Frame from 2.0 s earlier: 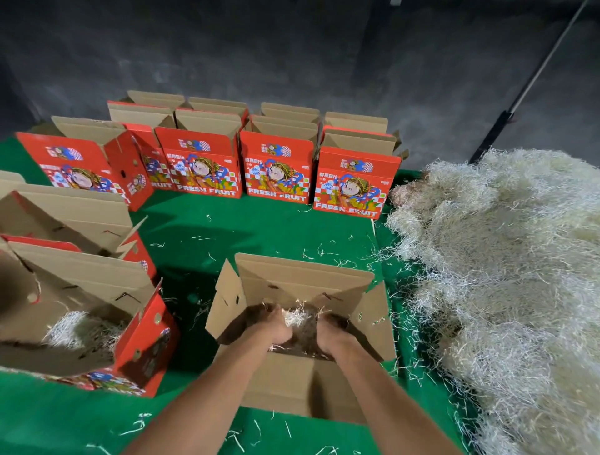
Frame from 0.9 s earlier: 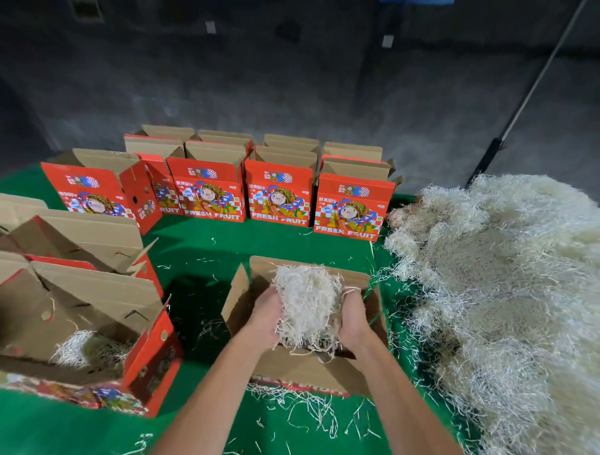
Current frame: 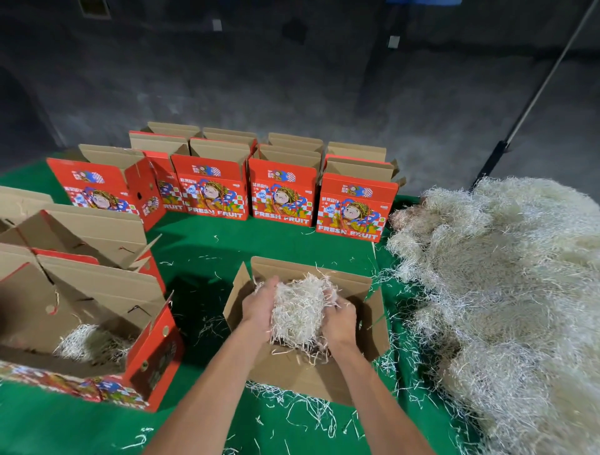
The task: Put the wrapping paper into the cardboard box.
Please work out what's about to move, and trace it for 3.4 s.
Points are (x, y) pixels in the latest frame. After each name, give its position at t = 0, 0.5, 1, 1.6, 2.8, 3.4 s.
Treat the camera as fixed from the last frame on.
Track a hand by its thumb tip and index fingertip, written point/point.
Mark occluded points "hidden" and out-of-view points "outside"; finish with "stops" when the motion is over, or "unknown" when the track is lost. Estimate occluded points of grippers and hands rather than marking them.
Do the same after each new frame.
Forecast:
left hand: (277, 277)/(273, 294) (272, 270)/(276, 290) (301, 291)/(308, 299) (295, 304)/(297, 301) (296, 279)/(271, 289) (298, 286)/(275, 287)
right hand: (329, 302)/(325, 296) (338, 290)/(329, 299) (310, 284)/(316, 289) (312, 300)/(310, 291) (343, 288)/(341, 293) (311, 293)/(318, 296)

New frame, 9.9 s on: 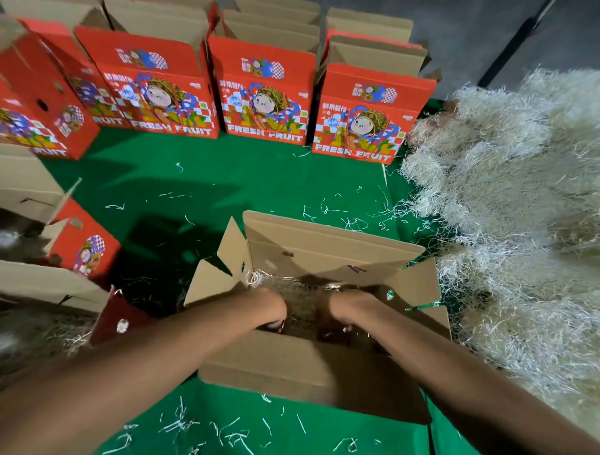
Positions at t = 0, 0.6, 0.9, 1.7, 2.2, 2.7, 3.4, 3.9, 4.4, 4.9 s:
left hand: (264, 319)/(264, 312) (270, 301)/(273, 283) (276, 304)/(273, 291) (248, 317)/(256, 303) (263, 306)/(265, 289) (268, 308)/(278, 295) (270, 316)/(278, 302) (256, 327)/(254, 326) (258, 314)/(257, 309) (268, 319)/(264, 325)
right hand: (332, 322)/(330, 319) (323, 321)/(326, 308) (345, 327)/(347, 325) (288, 319)/(264, 295) (320, 302)/(322, 300) (339, 337)/(330, 305) (336, 338)/(325, 302) (323, 341)/(326, 339) (337, 314)/(337, 303) (343, 322)/(349, 325)

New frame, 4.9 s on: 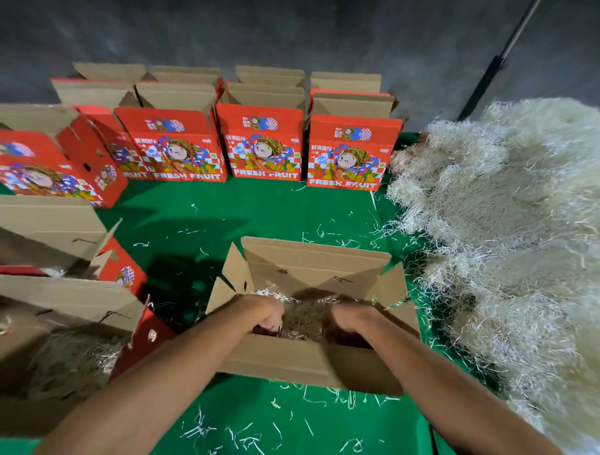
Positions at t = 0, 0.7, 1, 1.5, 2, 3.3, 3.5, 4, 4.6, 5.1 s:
red cardboard fruit box: (309, 317) (318, 328) (313, 321) (292, 296) (201, 272) (57, 250) (55, 241) (57, 251) stops
bunch of shredded white paper: (302, 317) (45, 263) stops
red cardboard fruit box: (56, 159) (56, 159) (56, 159) (56, 159) (56, 159) (56, 159) (56, 159) (56, 159) (44, 160) (64, 168)
left hand: (273, 327)/(270, 333) (398, 381)/(369, 325) (351, 343)/(368, 341) (308, 312)/(310, 314) (202, 279)/(206, 285) (91, 251)/(87, 254) (88, 233)/(86, 244) (28, 168)/(26, 179) (21, 139)/(38, 116) (51, 146)/(71, 142)
right hand: (339, 326)/(345, 329) (392, 283)/(384, 253) (391, 292)/(408, 267) (362, 274)/(365, 282) (255, 246)/(261, 255) (92, 239)/(81, 257) (91, 218)/(86, 249) (75, 181)/(76, 178) (51, 134)/(54, 137) (73, 145)/(84, 153)

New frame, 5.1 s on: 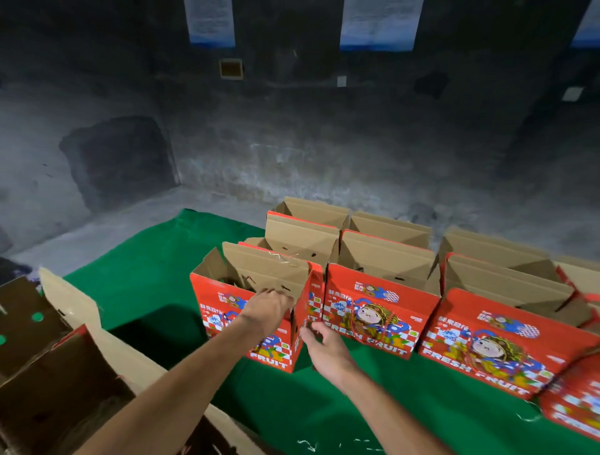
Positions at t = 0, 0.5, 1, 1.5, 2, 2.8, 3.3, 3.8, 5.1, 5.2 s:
red cardboard fruit box: (253, 305) (391, 401) outside outside outside outside outside outside outside outside
left hand: (272, 308)/(288, 302) (456, 452)/(469, 450) outside unknown
right hand: (303, 324)/(303, 328) (471, 414)/(475, 427) outside outside outside outside unknown

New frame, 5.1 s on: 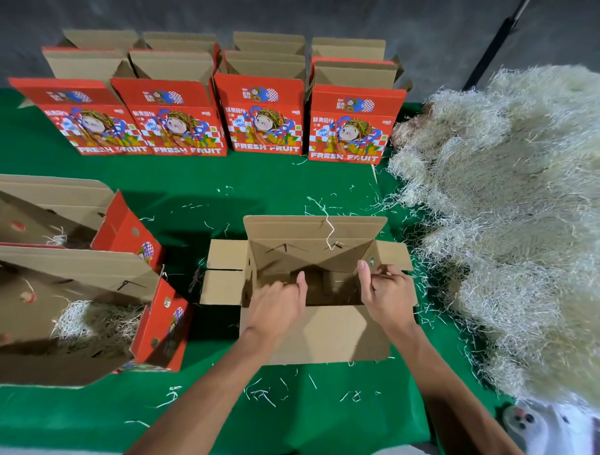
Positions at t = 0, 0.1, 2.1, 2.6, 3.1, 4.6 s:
red cardboard fruit box: (311, 286) (310, 279) (292, 268) stops
bunch of shredded white paper: hidden hidden (471, 248) (476, 239) (483, 227) (467, 235)
left hand: (299, 279)/(283, 313) (295, 272)/(279, 306) (463, 256)/(455, 275) unknown
right hand: (367, 260)/(373, 291) (366, 259)/(370, 287) (471, 281)/(482, 256) unknown

